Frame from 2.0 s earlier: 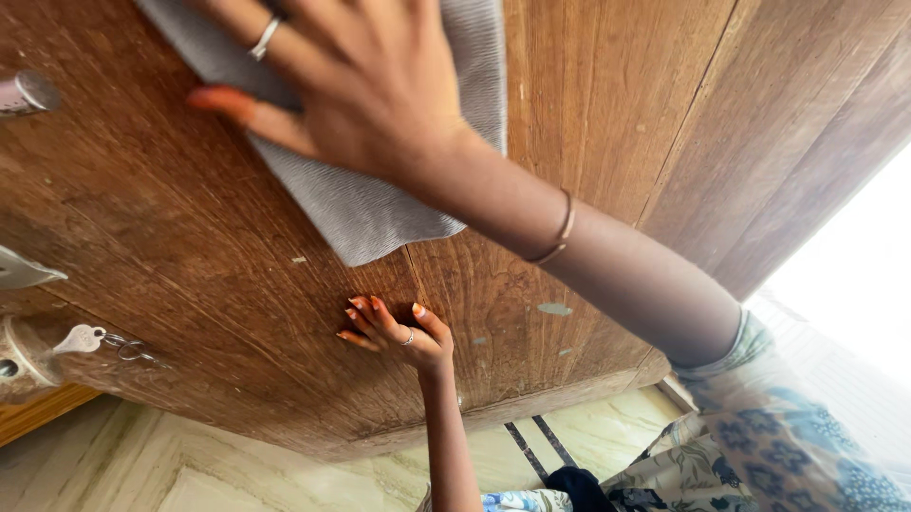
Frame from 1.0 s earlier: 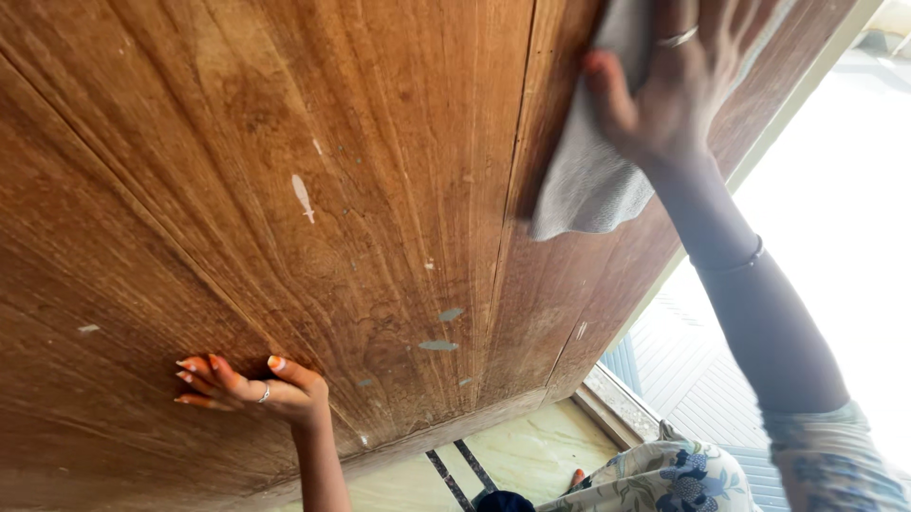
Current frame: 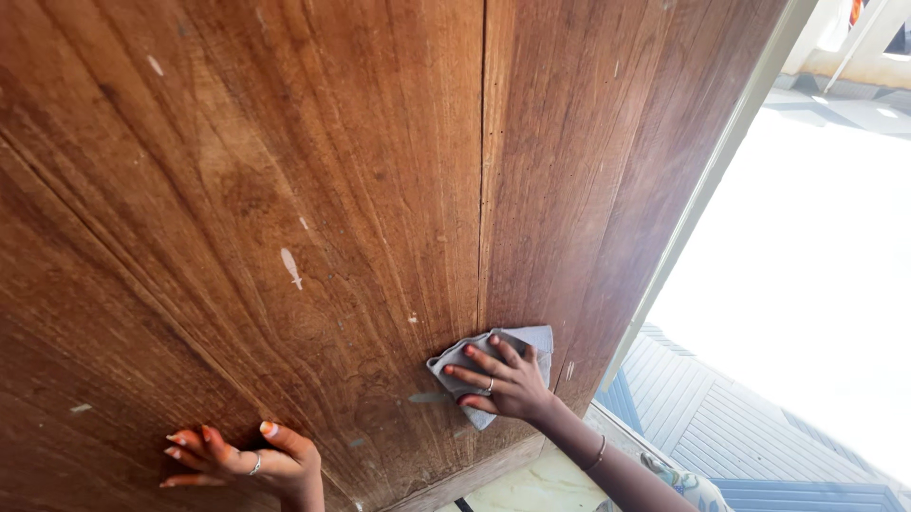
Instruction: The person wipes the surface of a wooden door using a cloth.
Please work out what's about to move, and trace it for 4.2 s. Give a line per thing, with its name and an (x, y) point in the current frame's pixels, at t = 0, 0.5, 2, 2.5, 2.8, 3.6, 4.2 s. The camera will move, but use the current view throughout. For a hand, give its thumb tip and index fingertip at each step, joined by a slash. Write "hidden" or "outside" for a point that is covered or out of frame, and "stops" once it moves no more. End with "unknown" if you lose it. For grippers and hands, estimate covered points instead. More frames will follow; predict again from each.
grey cloth: (494, 370) (533, 305) (404, 335) (404, 338) (409, 373) (445, 418) (275, 111)
left hand: (260, 420)/(205, 424) (553, 402)/(544, 378) (408, 364)/(360, 339) (420, 353)/(383, 331) (432, 380)/(404, 364) (463, 461)/(436, 428) (315, 74)/outside
right hand: (463, 394)/(455, 363) (522, 296)/(552, 263) (448, 352)/(466, 296) (431, 360)/(420, 330) (436, 390)/(429, 362) (477, 448)/(467, 410) (358, 94)/outside

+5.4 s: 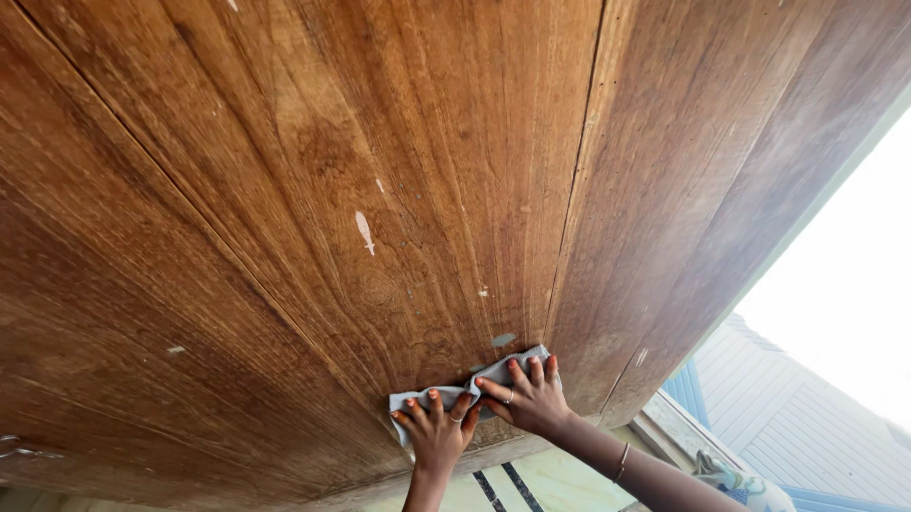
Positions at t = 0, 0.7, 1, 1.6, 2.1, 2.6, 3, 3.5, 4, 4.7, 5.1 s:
grey cloth: (470, 391) (475, 350) (432, 365) (187, 448) (369, 383) (594, 312) (646, 292) (595, 339) (536, 416) (489, 333) (375, 49)
left hand: (481, 409)/(466, 392) (473, 399)/(442, 356) (379, 413)/(346, 373) (138, 447)/(64, 459) (356, 383)/(282, 380) (562, 369)/(519, 324) (608, 354)/(577, 306) (561, 386)/(525, 341) (505, 469)/(482, 430) (474, 379)/(404, 335) (386, 30)/outside
right hand: (484, 403)/(477, 380) (494, 350)/(519, 325) (468, 360)/(481, 331) (278, 464)/(242, 431) (457, 380)/(457, 346) (646, 289)/(686, 263) (698, 270)/(738, 240) (630, 321)/(686, 292) (565, 418)/(581, 376) (501, 339)/(574, 289) (431, 61)/outside

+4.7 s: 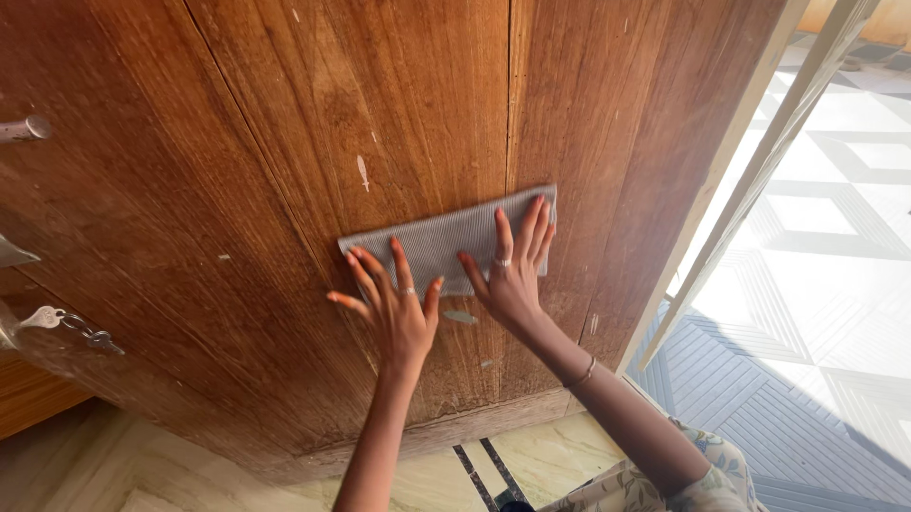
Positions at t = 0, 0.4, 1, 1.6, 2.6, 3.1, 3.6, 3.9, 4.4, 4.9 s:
grey cloth: (450, 247) (389, 42) (420, 217) (449, 340) (377, 274) (205, 330) (345, 300) (450, 286) (588, 260) (554, 269)
left hand: (438, 283)/(391, 244) (395, 33)/outside (418, 238)/(386, 206) (447, 356)/(438, 336) (362, 305)/(305, 285) (164, 340)/(120, 335) (327, 316)/(271, 303) (426, 325)/(386, 298) (544, 313)/(528, 270) (522, 311)/(497, 272)
right hand: (460, 257)/(505, 214) (419, 52)/outside (421, 239)/(431, 194) (456, 355)/(448, 331) (400, 285)/(401, 257) (276, 348)/(246, 318) (406, 312)/(401, 283) (490, 287)/(504, 260) (621, 247)/(656, 229) (575, 264)/(608, 244)

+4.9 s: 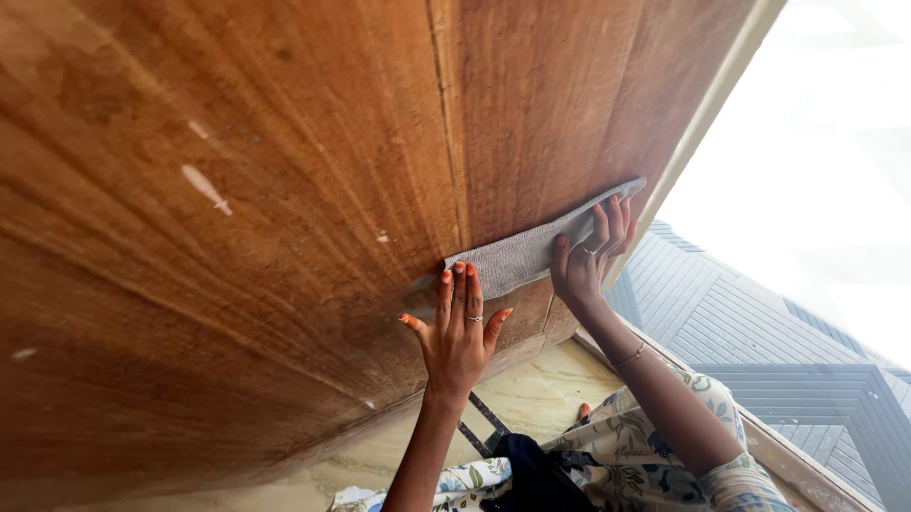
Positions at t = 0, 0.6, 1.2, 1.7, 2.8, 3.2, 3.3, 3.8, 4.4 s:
grey cloth: (538, 249) (246, 376) (144, 439) (377, 320) (553, 254) (413, 304) (354, 332) (120, 454) (284, 371)
left hand: (507, 310)/(468, 269) (226, 392)/(118, 410) (110, 431)/outside (368, 350)/(287, 345) (526, 319)/(482, 274) (406, 354)/(325, 342) (345, 368)/(251, 371) (100, 445)/outside (282, 383)/(176, 408)
right hand: (561, 233)/(601, 205) (335, 367)/(317, 334) (266, 427)/(224, 394) (438, 311)/(451, 274) (579, 231)/(618, 199) (456, 289)/(481, 254) (410, 319)/(419, 284) (229, 439)/(188, 398) (345, 369)/(354, 316)

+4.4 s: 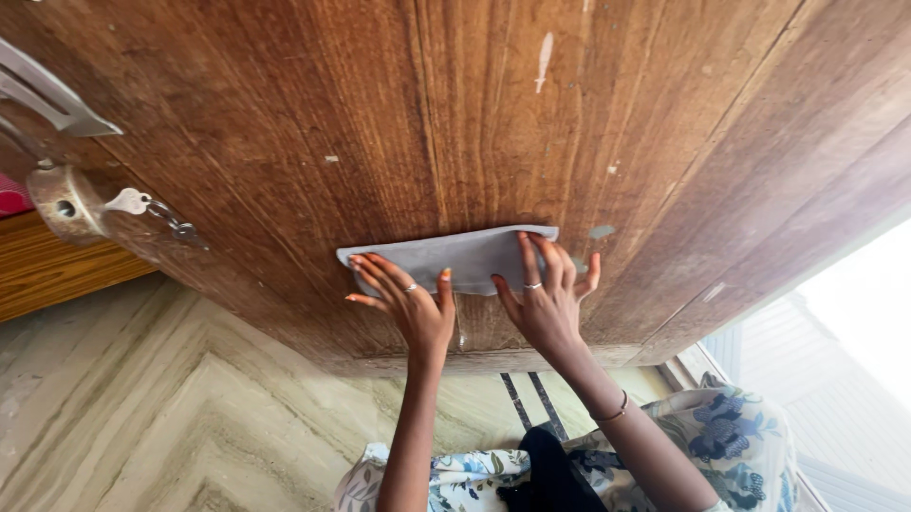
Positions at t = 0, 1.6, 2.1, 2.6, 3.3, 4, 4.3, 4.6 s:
grey cloth: (453, 260) outside (562, 223) (547, 288) (370, 276) (420, 275) (539, 253) (711, 234)
left hand: (445, 270)/(370, 255) outside (561, 239)/(556, 205) (539, 308)/(539, 286) (358, 273)/(309, 260) (420, 261)/(342, 259) (538, 263)/(465, 235) (651, 292)/(624, 237)

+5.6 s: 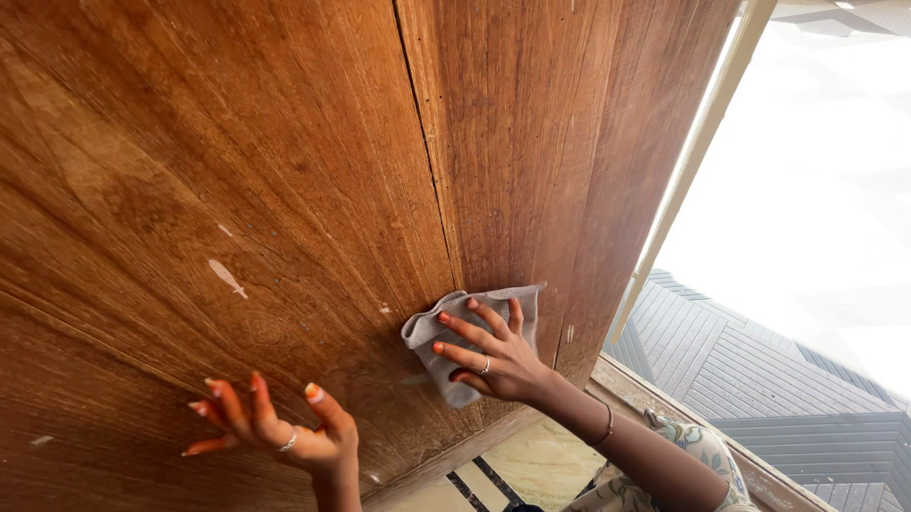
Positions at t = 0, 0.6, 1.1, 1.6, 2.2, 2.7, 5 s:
grey cloth: (470, 338) (596, 233) (408, 214) outside outside outside (387, 123)
left hand: (308, 385)/(260, 378) (289, 384)/(214, 381) (287, 376)/(218, 370) (296, 378)/(228, 375) (289, 377)/(216, 378) (286, 377)/(213, 376) (273, 391)/(198, 389)
right hand: (456, 375)/(441, 342) (583, 217)/(611, 171) unknown

